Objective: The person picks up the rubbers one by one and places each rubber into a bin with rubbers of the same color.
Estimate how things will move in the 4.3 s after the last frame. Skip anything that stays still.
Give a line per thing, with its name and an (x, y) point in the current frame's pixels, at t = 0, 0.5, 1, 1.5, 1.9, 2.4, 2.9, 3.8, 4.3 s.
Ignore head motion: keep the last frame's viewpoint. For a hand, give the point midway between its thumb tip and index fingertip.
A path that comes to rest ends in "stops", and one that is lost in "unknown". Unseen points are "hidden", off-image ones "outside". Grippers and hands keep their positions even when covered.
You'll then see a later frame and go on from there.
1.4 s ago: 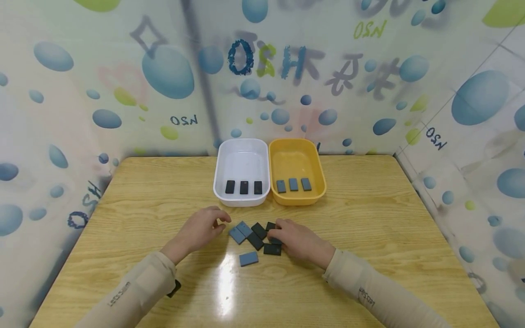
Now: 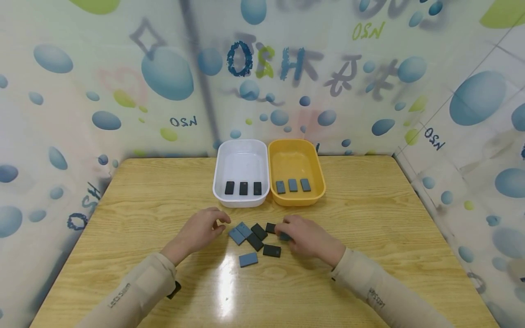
blue rubber: (285, 237) (289, 231) (298, 216) (304, 205) (312, 187) (311, 178) (308, 171) (298, 166) hidden
right hand: (279, 239) (282, 233) (289, 218) (295, 207) (304, 190) (304, 180) (301, 173) (292, 169) (291, 169)

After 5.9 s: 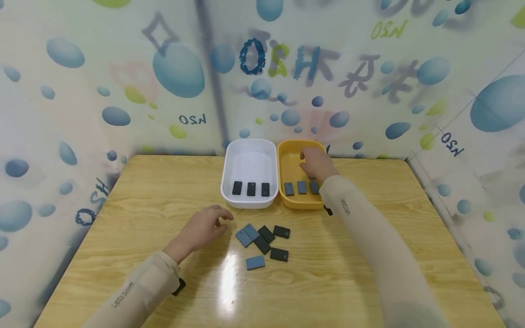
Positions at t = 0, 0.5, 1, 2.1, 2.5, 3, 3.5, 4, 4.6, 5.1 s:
left hand: (226, 224) (227, 224) (228, 224) (250, 234) (272, 235) (284, 232) stops
right hand: (297, 161) (292, 174) (291, 194) (287, 229) (297, 230) (308, 231) stops

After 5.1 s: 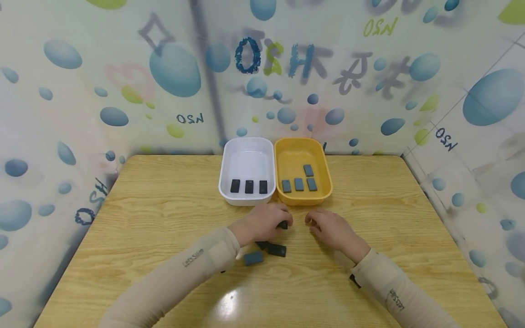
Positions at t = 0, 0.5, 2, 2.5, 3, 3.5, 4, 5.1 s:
black rubber: (282, 225) (275, 218) (262, 170) (261, 168) (262, 173) hidden hidden (264, 172)
left hand: (282, 228) (275, 223) (262, 173) (259, 166) (260, 170) (259, 171) (261, 170) (257, 166)

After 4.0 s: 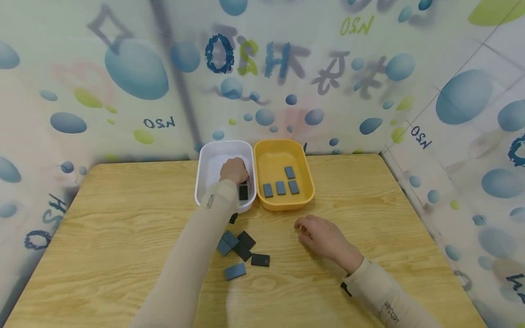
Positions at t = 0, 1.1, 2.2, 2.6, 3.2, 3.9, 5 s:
left hand: (241, 175) (236, 171) (217, 217) (213, 233) (234, 240) (248, 240) (247, 241)
right hand: (293, 234) (288, 235) (282, 238) stops

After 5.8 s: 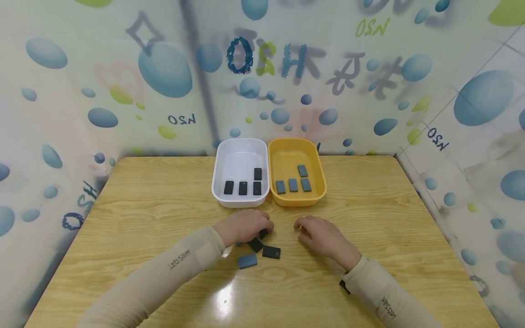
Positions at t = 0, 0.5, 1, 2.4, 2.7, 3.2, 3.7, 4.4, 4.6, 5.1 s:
black rubber: (263, 233) (263, 234) (262, 232) (255, 197) (246, 183) (242, 172) (246, 167) (249, 169) stops
left hand: (260, 233) (259, 233) (259, 231) (252, 197) (244, 184) (241, 176) stops

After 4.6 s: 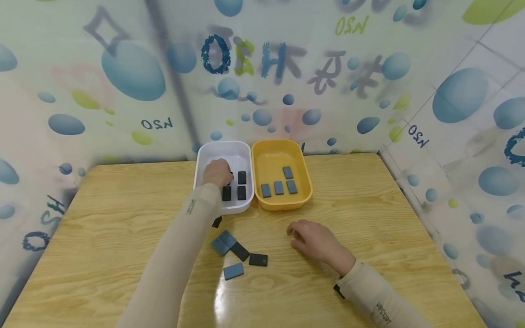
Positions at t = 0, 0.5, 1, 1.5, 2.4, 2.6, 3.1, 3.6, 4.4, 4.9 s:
left hand: (226, 176) (225, 177) (225, 173) (222, 165) (222, 203) (220, 213) (214, 226) (203, 232) (198, 232) (199, 232)
right hand: (286, 239) (284, 239) (283, 239) (280, 240) (272, 244) (270, 243) (266, 245) (258, 250) (235, 272) (226, 280)

